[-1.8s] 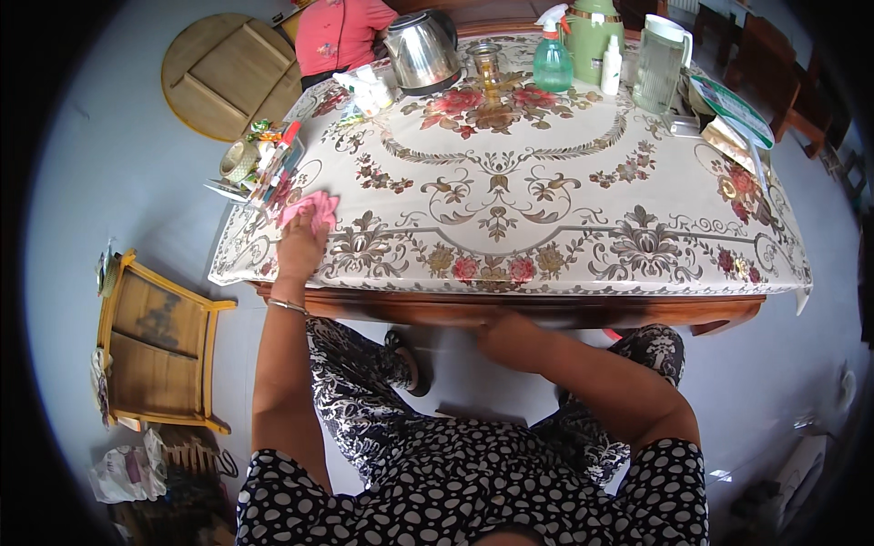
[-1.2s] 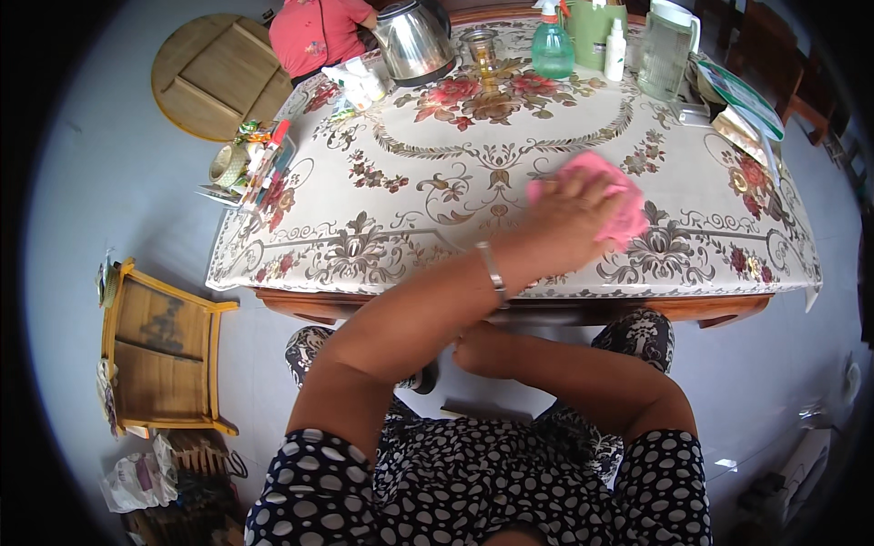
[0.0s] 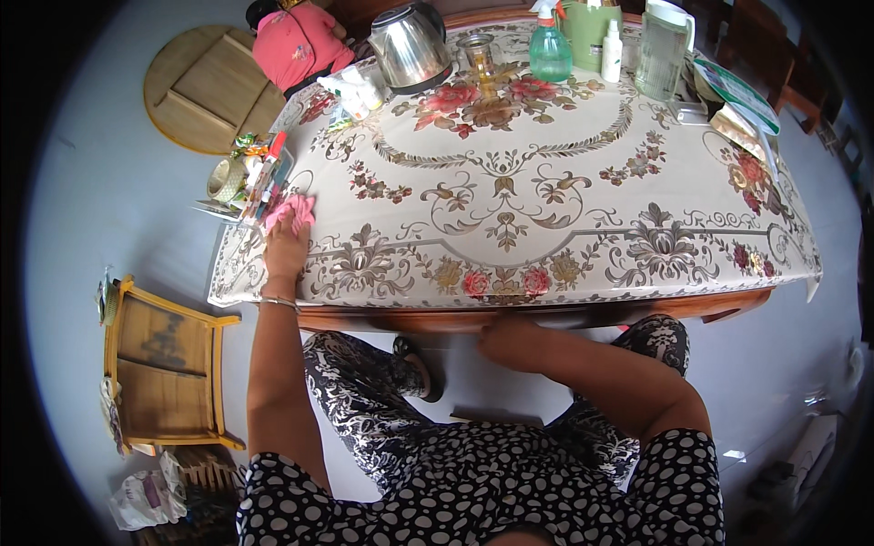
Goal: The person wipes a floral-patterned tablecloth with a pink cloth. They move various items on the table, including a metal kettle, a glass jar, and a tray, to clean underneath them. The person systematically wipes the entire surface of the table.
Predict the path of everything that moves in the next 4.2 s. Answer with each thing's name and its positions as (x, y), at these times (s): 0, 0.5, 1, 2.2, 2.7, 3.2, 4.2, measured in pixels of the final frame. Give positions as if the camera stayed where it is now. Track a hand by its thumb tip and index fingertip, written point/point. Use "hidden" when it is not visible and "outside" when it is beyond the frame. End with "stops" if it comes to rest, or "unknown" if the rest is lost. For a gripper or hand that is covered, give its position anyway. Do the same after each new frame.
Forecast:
pink cloth: (291, 213) (442, 172) (603, 138) (341, 151) (317, 181) (527, 135) (302, 205)
left hand: (309, 225)/(292, 209) (466, 196)/(453, 157) (620, 163)/(616, 129) (353, 161)/(339, 146) (338, 187)/(317, 172) (554, 158)/(537, 121) (320, 211)/(303, 197)
right hand: (500, 350)/(499, 349) (489, 353)/(489, 350) (493, 353)/(496, 351) (504, 355)/(507, 351) (508, 350)/(507, 348) (504, 361)/(506, 357) (512, 339)/(510, 333)

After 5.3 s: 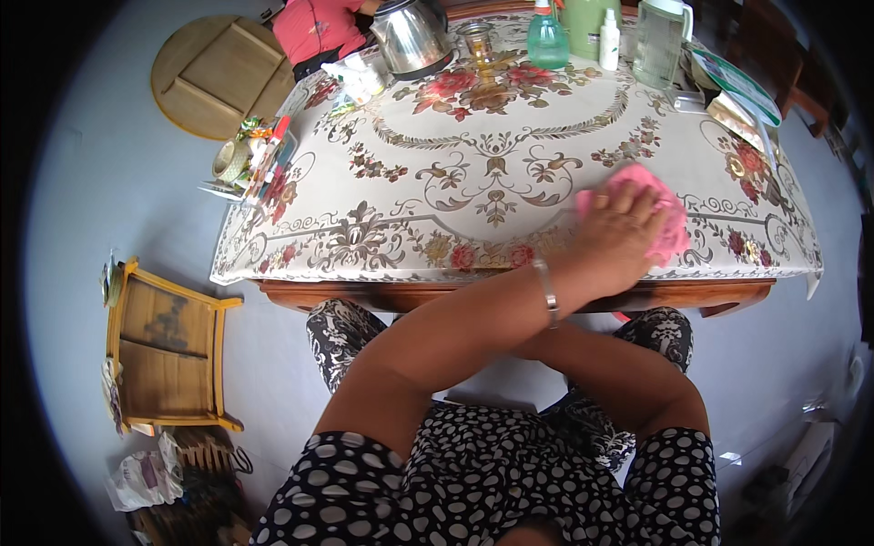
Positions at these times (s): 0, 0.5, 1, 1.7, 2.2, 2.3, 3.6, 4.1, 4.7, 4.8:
pink cloth: (635, 212) (475, 220) (278, 233) (513, 238) (695, 229) (697, 231) (346, 241) (532, 180) (672, 162) (628, 129)
left hand: (648, 253)/(657, 201) (489, 253)/(491, 202) (290, 247)/(276, 227) (517, 293)/(552, 263) (696, 274)/(723, 272) (700, 272)/(731, 267) (341, 271)/(346, 228) (535, 213)/(559, 172) (684, 200)/(689, 160) (644, 159)/(643, 124)
right hand: (502, 336)/(503, 332) (500, 326)/(501, 321) (500, 326)/(495, 317) (490, 358)/(493, 356) (477, 354)/(478, 352) (474, 353)/(475, 351) (496, 363)/(498, 362) (484, 368)/(487, 367) (460, 346)/(462, 345) (467, 343)/(469, 342)

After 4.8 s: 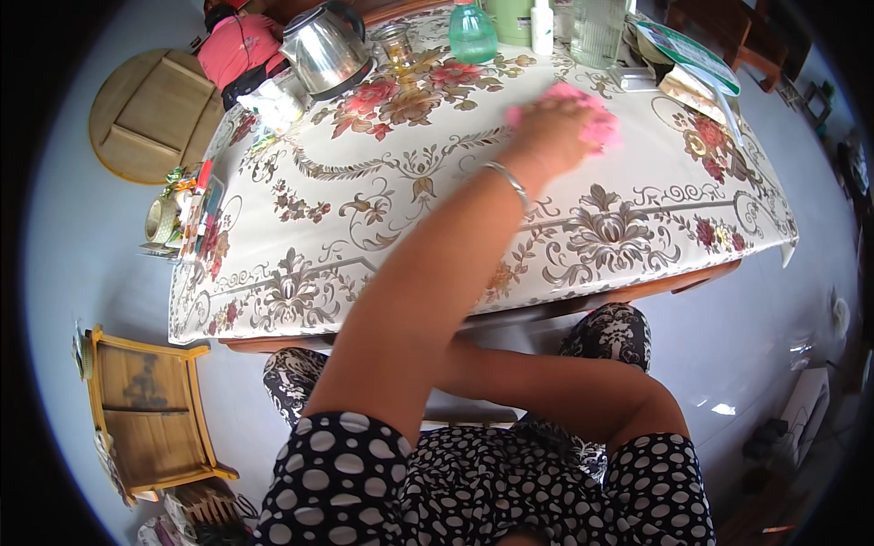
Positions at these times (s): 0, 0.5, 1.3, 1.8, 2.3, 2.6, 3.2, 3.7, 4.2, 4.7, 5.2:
pink cloth: (568, 119) (332, 129) (283, 235) (536, 220) (445, 150) (296, 190) (317, 215) (589, 178) (444, 150) (290, 209) (455, 220)
left hand: (589, 149)/(584, 111) (347, 135)/(333, 117) (298, 252)/(281, 221) (558, 266)/(572, 206) (480, 179)/(466, 136) (311, 202)/(294, 183) (343, 227)/(323, 196) (611, 215)/(616, 166) (474, 171)/(454, 134) (307, 221)/(289, 199) (479, 263)/(480, 203)
right hand: (428, 373)/(429, 371) (448, 373)/(452, 374) (458, 379)/(459, 376) (448, 378)/(451, 376) (459, 351)/(462, 350) (467, 350)/(471, 347) (463, 368)/(467, 365) (443, 356)/(447, 352) (467, 354)/(469, 351) (474, 353)/(475, 350) (432, 411)/(427, 400)

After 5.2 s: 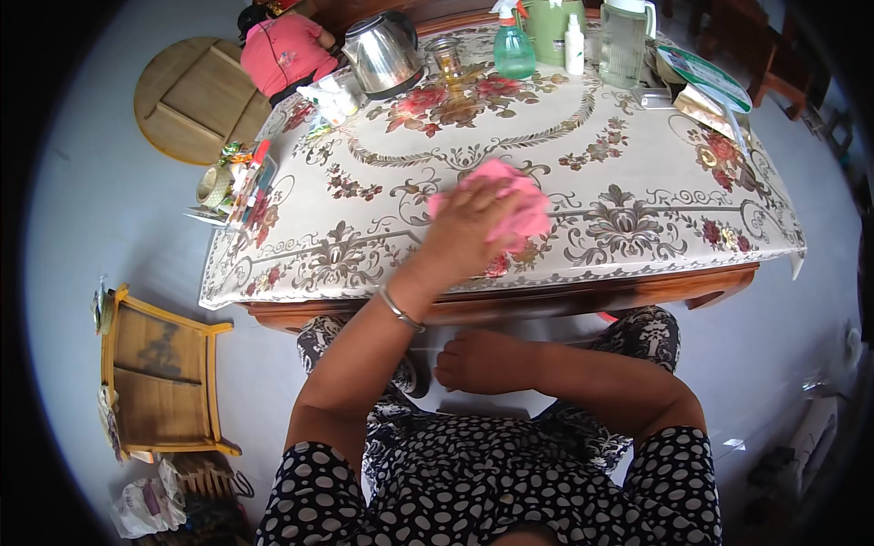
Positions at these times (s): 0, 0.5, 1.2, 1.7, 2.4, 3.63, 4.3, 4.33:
pink cloth: (497, 203) (520, 213) (513, 192) (417, 148) (422, 178) (470, 196) (475, 110) (476, 105)
left hand: (514, 244)/(519, 192) (377, 236)/(361, 203) (378, 240)/(371, 219) (391, 247)/(381, 223) stops
right hand: (454, 384)/(451, 372) (506, 300)/(476, 250) (525, 233)/(516, 175) (413, 163)/(401, 135) (430, 202)/(417, 171) (473, 222)/(471, 183) (461, 118)/(464, 100) (461, 114)/(466, 96)

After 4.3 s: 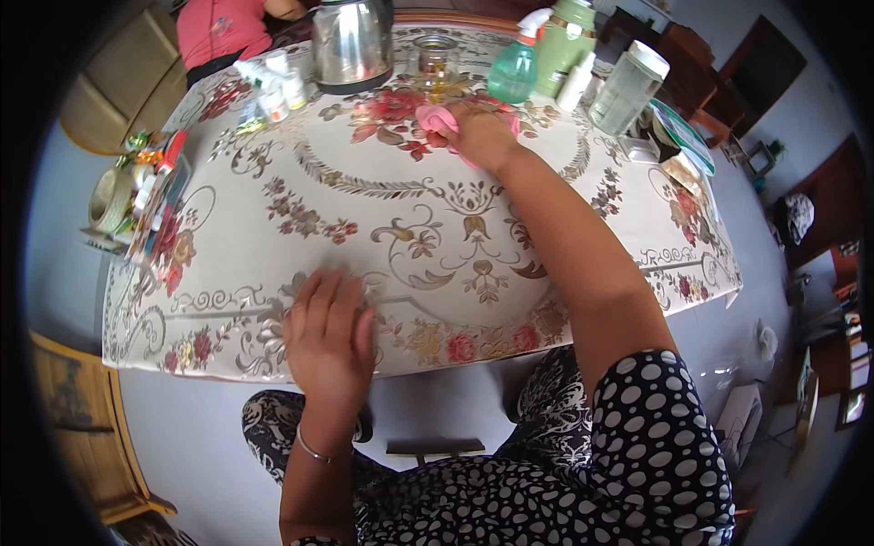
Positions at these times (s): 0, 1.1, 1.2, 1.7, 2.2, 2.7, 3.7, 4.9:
pink cloth: (459, 124) (703, 250) (702, 252) (500, 259) (499, 245) (665, 210) (695, 253) (717, 231)
left hand: (367, 306)/(356, 281) (352, 300)/(339, 277) (355, 294)/(345, 271) (352, 295)/(334, 259) (326, 296)/(305, 254) (313, 301)/(294, 259) (318, 296)/(305, 257) (304, 302)/(295, 270)
right hand: (438, 130)/(443, 110) (697, 247)/(710, 242) (693, 248)/(707, 244) (475, 279)/(453, 256) (468, 275)/(463, 230) (650, 213)/(658, 196) (681, 251)/(689, 239) (708, 225)/(717, 223)

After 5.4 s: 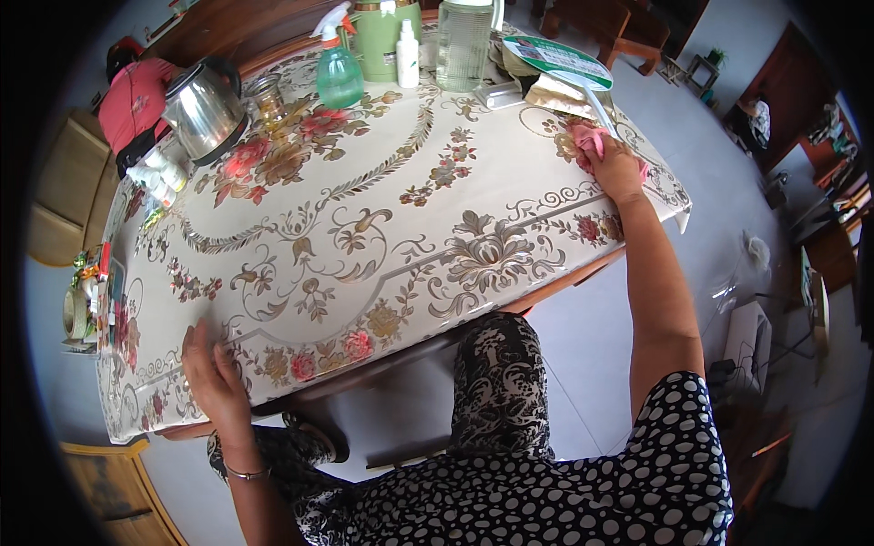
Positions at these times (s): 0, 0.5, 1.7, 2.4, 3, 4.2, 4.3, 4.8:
pink cloth: (598, 146) (484, 134) (637, 163) (287, 215) (460, 214) (633, 198) (603, 211) (284, 353)
right hand: (586, 150)/(601, 139) (461, 144)/(477, 125) (621, 158)/(637, 152) (276, 248)/(267, 226) (457, 239)/(444, 198) (622, 202)/(637, 187) (590, 217)/(606, 192) (285, 385)/(251, 362)

